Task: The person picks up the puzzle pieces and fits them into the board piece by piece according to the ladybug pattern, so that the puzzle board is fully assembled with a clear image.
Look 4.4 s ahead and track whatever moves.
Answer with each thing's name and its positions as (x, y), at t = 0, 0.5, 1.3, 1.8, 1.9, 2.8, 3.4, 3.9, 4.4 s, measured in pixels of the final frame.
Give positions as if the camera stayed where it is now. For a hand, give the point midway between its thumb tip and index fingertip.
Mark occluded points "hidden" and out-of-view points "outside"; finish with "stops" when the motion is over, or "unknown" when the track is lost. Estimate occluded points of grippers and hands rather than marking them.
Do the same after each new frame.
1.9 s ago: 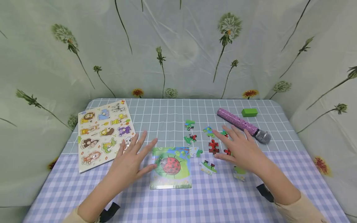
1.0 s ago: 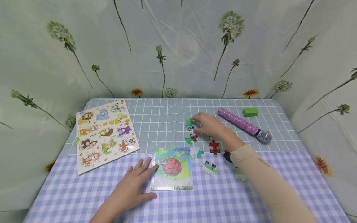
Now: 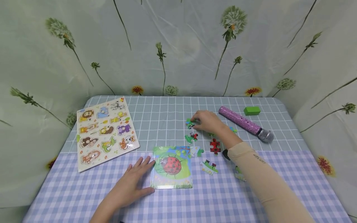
green puzzle piece with ladybug eye: (190, 123) (190, 123) (183, 135) (174, 150) (172, 153) (164, 158) (162, 157) stops
right hand: (191, 125) (191, 125) (183, 138) (176, 150) (174, 153) (165, 158) (163, 158) stops

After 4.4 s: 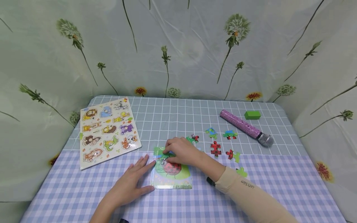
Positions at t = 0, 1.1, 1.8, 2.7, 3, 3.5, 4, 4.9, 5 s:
right hand: (162, 159) (161, 159) (161, 159) (197, 141) (216, 134) (227, 134) (228, 135) (231, 138) (231, 138)

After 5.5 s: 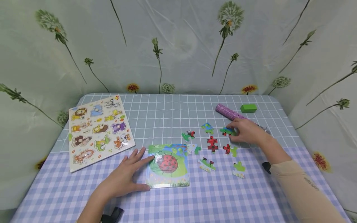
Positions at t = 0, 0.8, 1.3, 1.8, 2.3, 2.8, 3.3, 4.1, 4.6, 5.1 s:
blue, green and red puzzle piece: (228, 131) (217, 132) (201, 136) (190, 143) (178, 147) (170, 149) (167, 150) stops
right hand: (228, 133) (217, 135) (201, 139) (189, 144) (178, 148) (170, 151) (167, 153) stops

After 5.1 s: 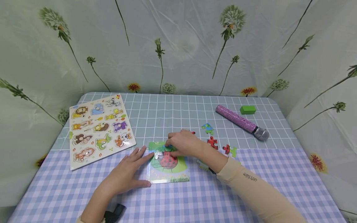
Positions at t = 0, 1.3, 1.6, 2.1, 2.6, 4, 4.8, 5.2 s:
blue and green corner puzzle piece: (208, 128) hidden hidden (208, 128) (209, 129) (200, 136) (184, 147) (180, 149)
right hand: (165, 153) (184, 137) (197, 132) (205, 130) (206, 130) (200, 136) (183, 148) (179, 150)

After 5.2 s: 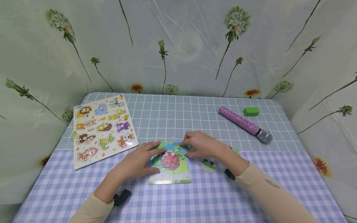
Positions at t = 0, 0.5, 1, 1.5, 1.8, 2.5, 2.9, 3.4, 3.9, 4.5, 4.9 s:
right hand: (181, 152) (179, 152) (179, 152) (178, 152) (178, 153) (191, 140) stops

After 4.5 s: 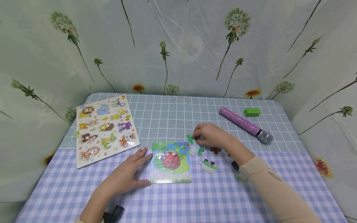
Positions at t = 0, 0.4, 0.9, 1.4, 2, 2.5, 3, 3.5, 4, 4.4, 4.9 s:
green puzzle piece with red tab: (194, 138) (196, 137) (195, 138) (185, 145) (173, 156) (166, 161) (162, 162) stops
right hand: (194, 140) (194, 139) (192, 140) (183, 147) (171, 158) (164, 164) (161, 163) (160, 163) stops

